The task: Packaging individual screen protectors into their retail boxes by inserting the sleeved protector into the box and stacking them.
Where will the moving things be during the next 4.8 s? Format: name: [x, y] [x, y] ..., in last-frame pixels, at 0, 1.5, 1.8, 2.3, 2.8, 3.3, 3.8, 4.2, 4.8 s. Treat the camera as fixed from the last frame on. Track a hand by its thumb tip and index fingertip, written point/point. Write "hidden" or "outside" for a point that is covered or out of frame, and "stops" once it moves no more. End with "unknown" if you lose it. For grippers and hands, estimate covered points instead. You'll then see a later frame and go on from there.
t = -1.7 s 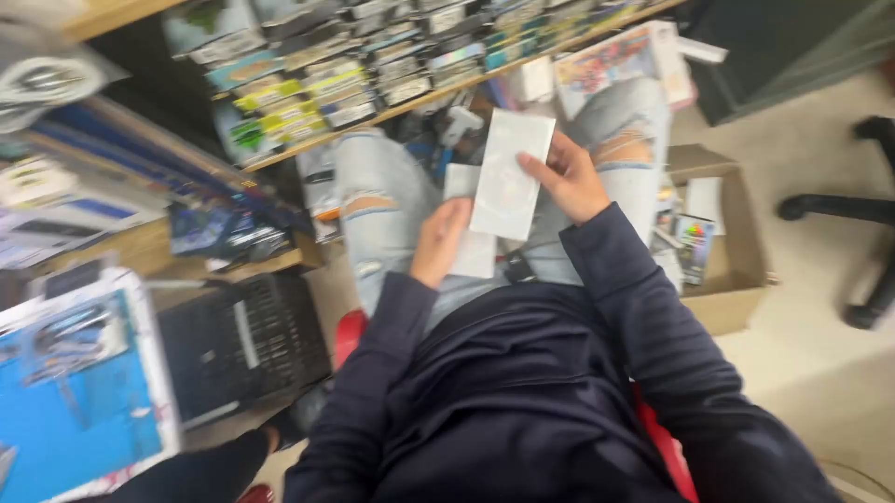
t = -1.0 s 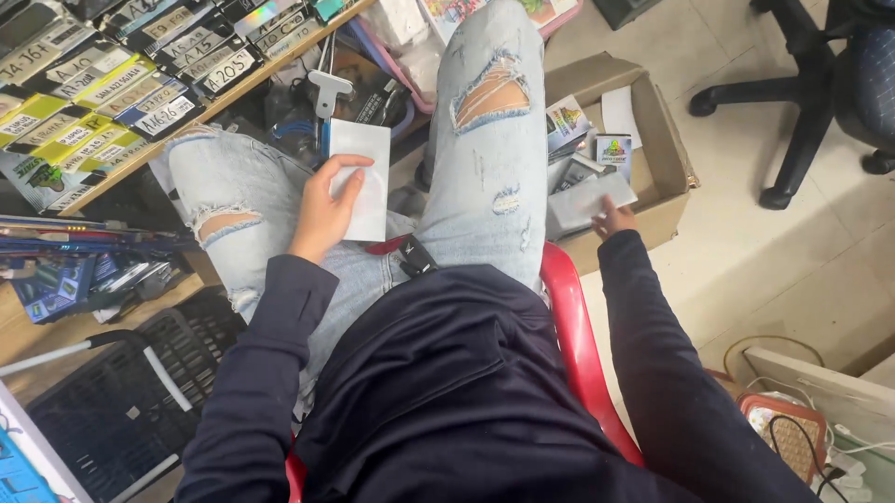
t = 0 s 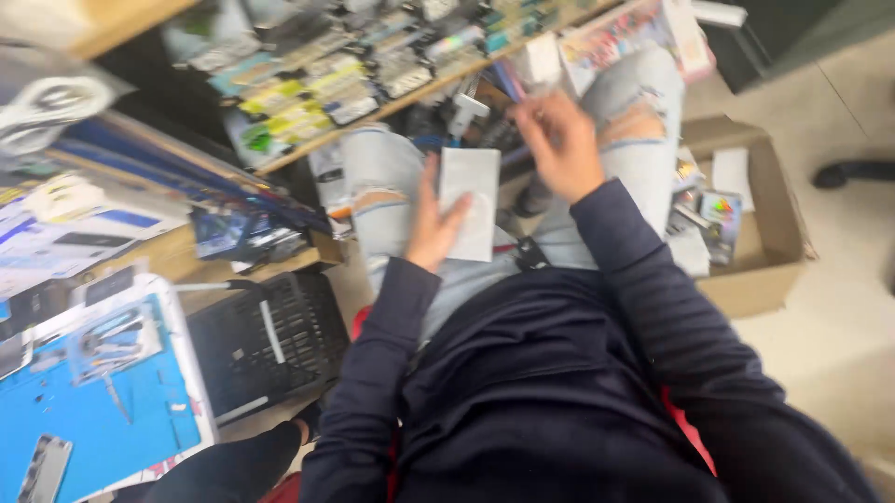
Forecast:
white paper sleeve: [467, 204] [489, 202] [470, 192] [483, 204] [463, 189] [471, 193] [480, 202] [470, 191] [486, 204]
black printed screen protector: hidden [550, 103] [527, 127] [499, 150] [464, 141] [480, 140] [489, 147] [475, 133] [498, 154]
left hand: [467, 195]/[432, 159] [485, 200]/[485, 200] [461, 184]/[469, 179] [476, 200]/[485, 195] [460, 186]/[465, 185] [468, 188]/[472, 185] [476, 198]/[480, 195] [465, 190]/[468, 188] [483, 196]/[486, 199]
right hand: [521, 115]/[512, 116] [583, 98]/[575, 103] [559, 114]/[554, 120] [521, 137]/[544, 88] [472, 193]/[455, 161] [499, 161]/[480, 159] [506, 152]/[501, 111] [473, 205]/[456, 185] [522, 138]/[536, 87]

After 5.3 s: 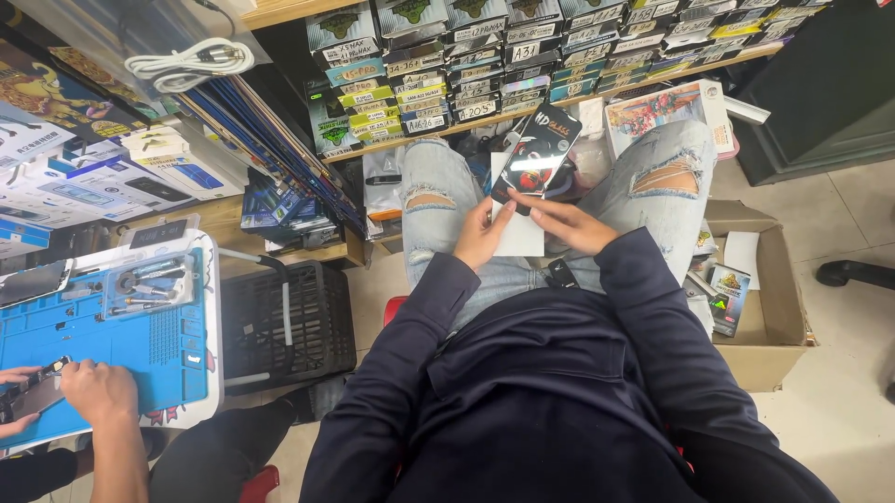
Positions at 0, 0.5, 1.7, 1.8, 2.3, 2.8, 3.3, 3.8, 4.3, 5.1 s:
white paper sleeve: [517, 207] [531, 224] [527, 214] [519, 208] [526, 213] [511, 205] [524, 212] stops
black printed screen protector: [536, 158] [558, 182] [549, 169] [540, 159] [548, 167] [523, 157] [545, 166] [546, 168] [559, 178] [551, 169]
left hand: [513, 206]/[515, 211] [534, 215]/[534, 222] [527, 210]/[527, 204] [514, 206]/[515, 209] [526, 206]/[526, 208] [505, 202]/[506, 209] [527, 202]/[527, 205] [521, 208]/[523, 209] [528, 217]/[528, 223] [522, 214]/[523, 222]
right hand: [527, 208]/[507, 193] [596, 154]/[607, 121] [560, 177]/[565, 138] [531, 208]/[525, 169] [576, 168]/[582, 133] [521, 223]/[506, 193] [568, 172]/[563, 149] [529, 214]/[525, 170] [560, 177]/[551, 155] [521, 227]/[511, 185]

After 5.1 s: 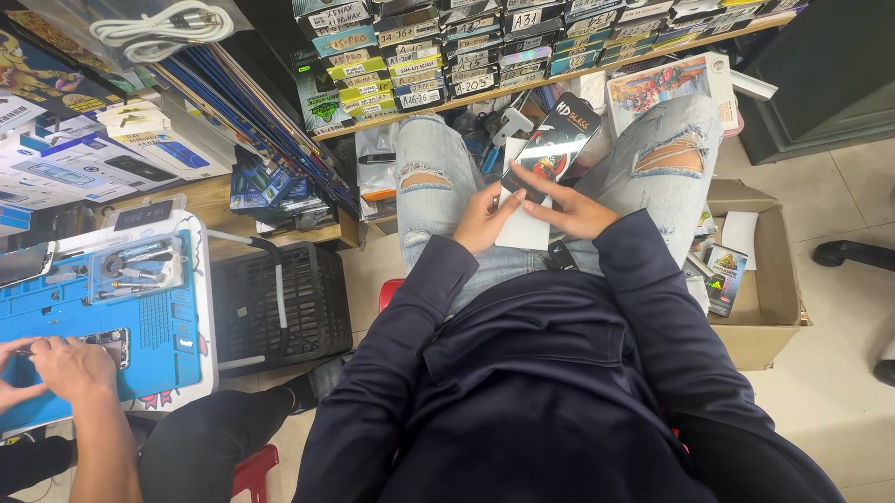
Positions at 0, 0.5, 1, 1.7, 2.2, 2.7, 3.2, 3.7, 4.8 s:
white paper sleeve: [526, 196] [531, 197] [520, 189] [522, 189] [533, 199] [524, 210] stops
black printed screen protector: [551, 147] [560, 152] [542, 137] [541, 138] [556, 151] [559, 155] [599, 123] [584, 129] [591, 124]
left hand: [521, 195]/[521, 202] [530, 191]/[530, 197] [520, 183]/[521, 188] [525, 181]/[524, 183] [535, 195]/[531, 202] [519, 181]/[525, 181] [533, 195]/[531, 199] stops
right hand: [520, 207]/[510, 164] [569, 148]/[555, 128] [522, 186]/[531, 131] [575, 147]/[582, 109] [571, 157]/[591, 123] [569, 150]/[571, 137] [612, 127]/[623, 122] [595, 135]/[607, 119] [602, 130]/[633, 99]

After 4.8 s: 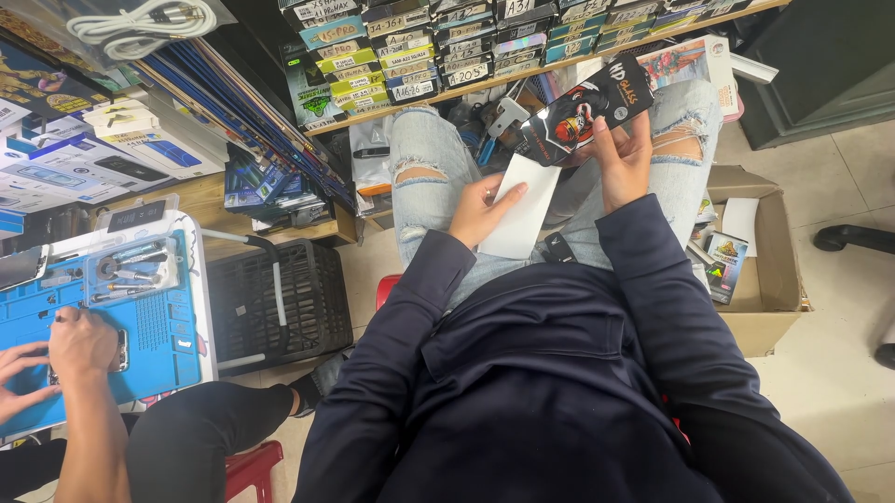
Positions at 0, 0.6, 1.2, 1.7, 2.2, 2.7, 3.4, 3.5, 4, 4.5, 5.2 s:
white paper sleeve: [520, 207] [520, 209] [518, 206] [515, 204] [512, 204] [546, 156] [698, 278] [683, 296] [672, 291] hidden hidden
black printed screen protector: [586, 112] [580, 115] [553, 136] [538, 142] hidden hidden hidden hidden hidden hidden hidden
left hand: [527, 187]/[524, 185] [531, 190]/[527, 188] [526, 181]/[524, 185] [524, 177]/[523, 186] [522, 173]/[520, 189] [512, 178]/[512, 175] [535, 179]/[541, 180] [545, 188]/[550, 188] [569, 197]/[575, 198] [574, 196]/[579, 196] [578, 195]/[583, 197]
right hand: [598, 118]/[629, 86] [590, 121]/[620, 87] [562, 141]/[568, 120] [545, 154]/[561, 112] [530, 184]/[527, 155] [548, 143]/[552, 127] [718, 272]/[721, 278] [696, 296]/[703, 301] [676, 309]/[725, 311] [662, 297]/[655, 275] [669, 307]/[658, 301]

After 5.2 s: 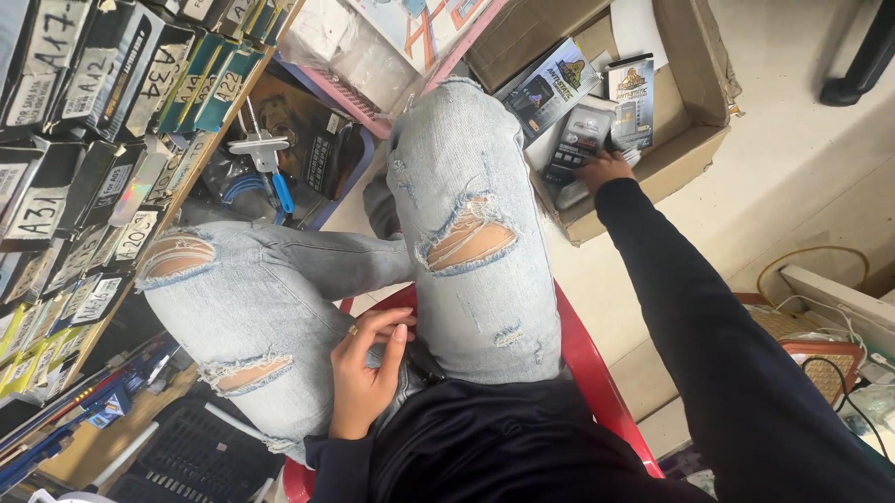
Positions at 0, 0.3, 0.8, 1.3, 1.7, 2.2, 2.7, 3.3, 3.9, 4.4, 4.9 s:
stack of white sleeves: [594, 177] [621, 153] [639, 233] [492, 333] [425, 433] [485, 415] [536, 348] [520, 331] [235, 466] [98, 473] [70, 454]
black HD Glass retail box: [578, 142] [578, 142] [578, 142] [578, 142] [578, 142] [578, 142] [582, 141] [597, 144] [562, 220] [448, 310] [432, 337]
left hand: [400, 328]/[408, 317] [410, 322]/[417, 308] [582, 346]/[578, 257] [476, 335]/[496, 273] [362, 437]/[398, 330] [538, 451]/[497, 351] [611, 375]/[589, 400] [601, 382]/[543, 375] [308, 386]/[220, 283] [165, 384]/[123, 305] [159, 366]/[101, 292]
right hand: [589, 186]/[576, 181] [610, 158]/[635, 143] [677, 204]/[615, 174] [526, 288]/[463, 272] [543, 272]/[483, 239] [598, 160]/[562, 170] [558, 144]/[613, 148] [572, 149]/[623, 153] [554, 303]/[575, 172] [456, 387]/[405, 266] [436, 415]/[385, 295]

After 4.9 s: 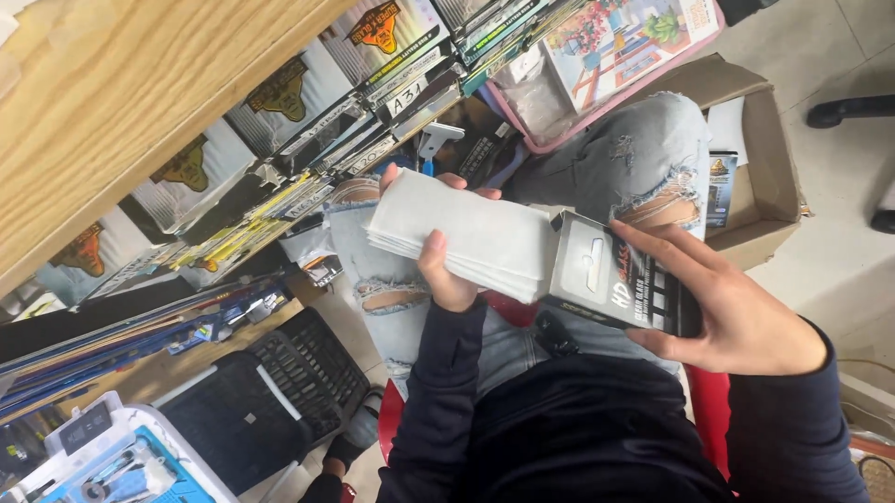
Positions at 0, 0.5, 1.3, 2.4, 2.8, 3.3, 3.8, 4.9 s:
stack of white sleeves: [460, 235] [462, 234] [460, 232] [471, 216] [489, 211] [518, 210] [543, 182] hidden
black HD Glass retail box: [620, 281] [615, 286] [606, 283] [586, 271] [579, 256] [591, 246] [598, 222] [607, 227]
left hand: [443, 229]/[397, 172] [442, 224]/[409, 170] [451, 228]/[403, 167] [498, 240]/[437, 159] [448, 259]/[483, 168] [524, 231]/[535, 180] [534, 209]/[536, 173] [568, 222]/[568, 188]
right hand: [630, 335]/[617, 224] [624, 338]/[601, 233] [620, 339]/[597, 248] [592, 325]/[582, 234] [582, 314]/[589, 221] [583, 303]/[611, 217] [574, 257]/[608, 206] [571, 258]/[636, 199]

